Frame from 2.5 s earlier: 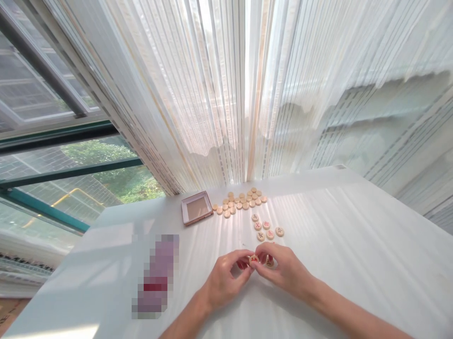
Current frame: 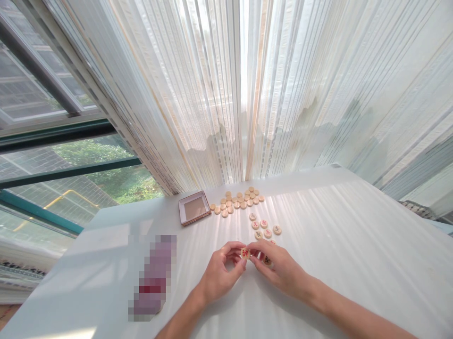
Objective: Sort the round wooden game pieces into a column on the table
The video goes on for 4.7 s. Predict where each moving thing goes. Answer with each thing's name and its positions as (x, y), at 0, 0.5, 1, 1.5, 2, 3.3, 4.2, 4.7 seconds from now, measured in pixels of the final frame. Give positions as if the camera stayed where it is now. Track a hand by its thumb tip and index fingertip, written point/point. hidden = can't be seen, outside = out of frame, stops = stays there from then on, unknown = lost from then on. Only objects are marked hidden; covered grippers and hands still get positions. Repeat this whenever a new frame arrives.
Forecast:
left hand: (246, 259)/(247, 248) (246, 257)/(245, 246) (251, 265)/(251, 253) (250, 268)/(252, 257) (249, 267)/(250, 255) (244, 255)/(249, 253) (247, 262)/(256, 253) (246, 263)/(254, 252)
right hand: (255, 258)/(247, 253) (265, 237)/(260, 238) (251, 260)/(254, 262) (251, 256)/(254, 263) (253, 258)/(252, 261) (282, 213)/(278, 213) (279, 213)/(274, 212) (279, 208)/(266, 200)

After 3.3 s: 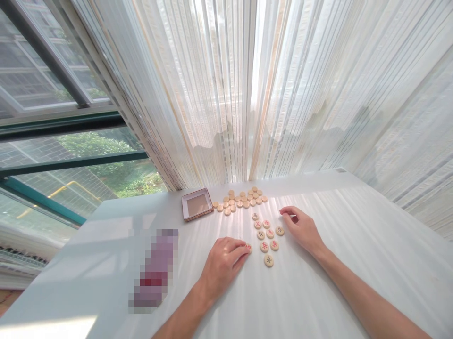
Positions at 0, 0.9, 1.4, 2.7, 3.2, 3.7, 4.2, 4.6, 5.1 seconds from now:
round wooden piece with black character: (264, 198) (264, 198) (264, 198) (279, 209) (250, 251) (251, 259) (251, 256) stops
right hand: (285, 213)/(281, 214) (282, 214)/(277, 212) (282, 209)/(269, 200) (282, 211)/(279, 208) (256, 253)/(251, 252) (257, 262)/(252, 259) (259, 260)/(252, 259) (259, 256)/(254, 255) (259, 259)/(254, 255)

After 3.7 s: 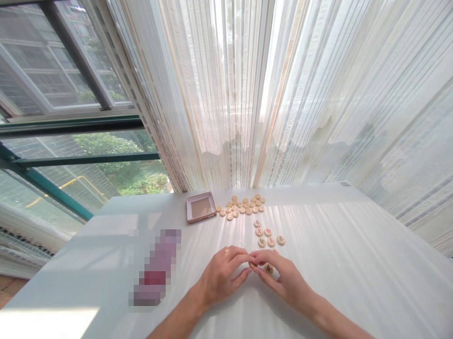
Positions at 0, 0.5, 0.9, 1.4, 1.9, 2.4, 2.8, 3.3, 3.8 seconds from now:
round wooden piece with black character: (252, 265) (252, 262) (253, 262) (253, 261) (253, 267) (252, 274) (252, 270) (253, 265) (251, 263)
left hand: (248, 268)/(254, 262) (248, 265)/(252, 262) (247, 266)/(253, 261) (249, 267)/(253, 257) (248, 264)/(250, 265) (251, 266)/(249, 271) (252, 272)/(250, 269) (250, 269)/(251, 259) (251, 271)/(252, 260)
right hand: (258, 269)/(252, 265) (259, 267)/(252, 265) (260, 263)/(255, 262) (260, 266)/(255, 261) (258, 275)/(252, 268) (254, 280)/(253, 274) (256, 278)/(253, 271) (260, 273)/(254, 263) (260, 271)/(253, 263)

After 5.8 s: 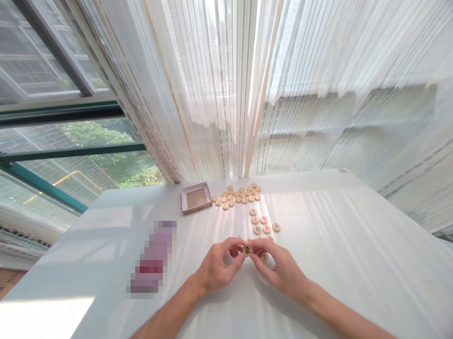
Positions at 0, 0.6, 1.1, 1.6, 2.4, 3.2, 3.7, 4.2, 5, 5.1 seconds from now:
right hand: (255, 255)/(247, 248) (251, 258)/(245, 256) (254, 254)/(247, 251) (256, 251)/(248, 250) (255, 252)/(250, 254) (251, 260)/(246, 258) (252, 256)/(248, 250) (253, 255)/(247, 250) (251, 259)/(245, 257) (251, 258)/(246, 256)

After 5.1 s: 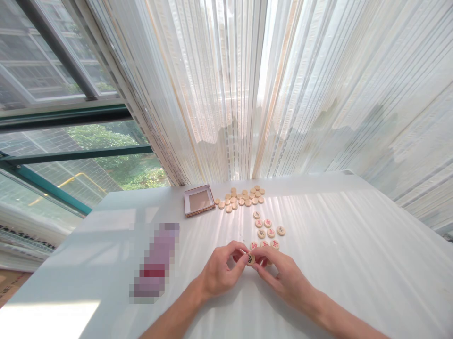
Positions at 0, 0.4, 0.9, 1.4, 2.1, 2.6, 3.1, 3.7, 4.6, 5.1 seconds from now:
round wooden piece with black character: (251, 259) (251, 254) (253, 264) (251, 257) (239, 240) (239, 241) (241, 237) (245, 232) (257, 263) (257, 263)
left hand: (248, 259)/(250, 256) (249, 263)/(251, 249) (252, 270)/(256, 259) (247, 264)/(250, 254) (239, 245)/(242, 237) (239, 243)/(242, 240) (241, 239)/(246, 235) (247, 233)/(249, 231) (260, 269)/(256, 268) (256, 268)/(255, 264)
right hand: (256, 264)/(251, 261) (259, 259)/(251, 253) (256, 259)/(255, 266) (275, 241)/(269, 238) (282, 233)/(277, 232) (294, 210)/(290, 212) (293, 212)/(285, 212) stops

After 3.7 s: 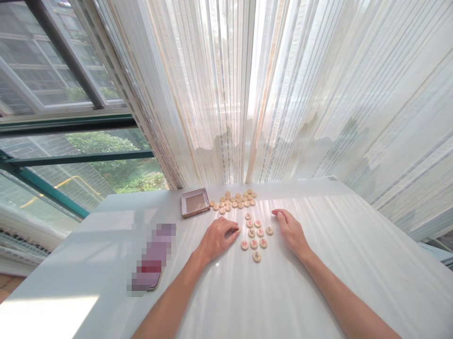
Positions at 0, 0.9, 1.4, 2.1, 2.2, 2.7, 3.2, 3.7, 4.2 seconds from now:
round wooden piece with black character: (236, 231) (246, 259) stops
round wooden piece with black character: (253, 195) (253, 195) (253, 195) (253, 195) (253, 195) (253, 195) (257, 196) (269, 199) (252, 221)
left hand: (237, 231)/(239, 230) (248, 263)/(244, 263) (244, 263)/(244, 260) (243, 261)/(246, 260) (243, 261)/(246, 258) (230, 241)/(231, 245) (227, 239)/(226, 246) (227, 239)/(226, 246) (235, 250)/(236, 248)
right hand: (280, 212)/(272, 213) (277, 211)/(271, 215) (277, 212)/(272, 215) (277, 212)/(272, 215) (277, 212)/(272, 215) (268, 205)/(261, 201) (266, 202)/(257, 198) (268, 201)/(266, 202) (255, 224)/(251, 223)

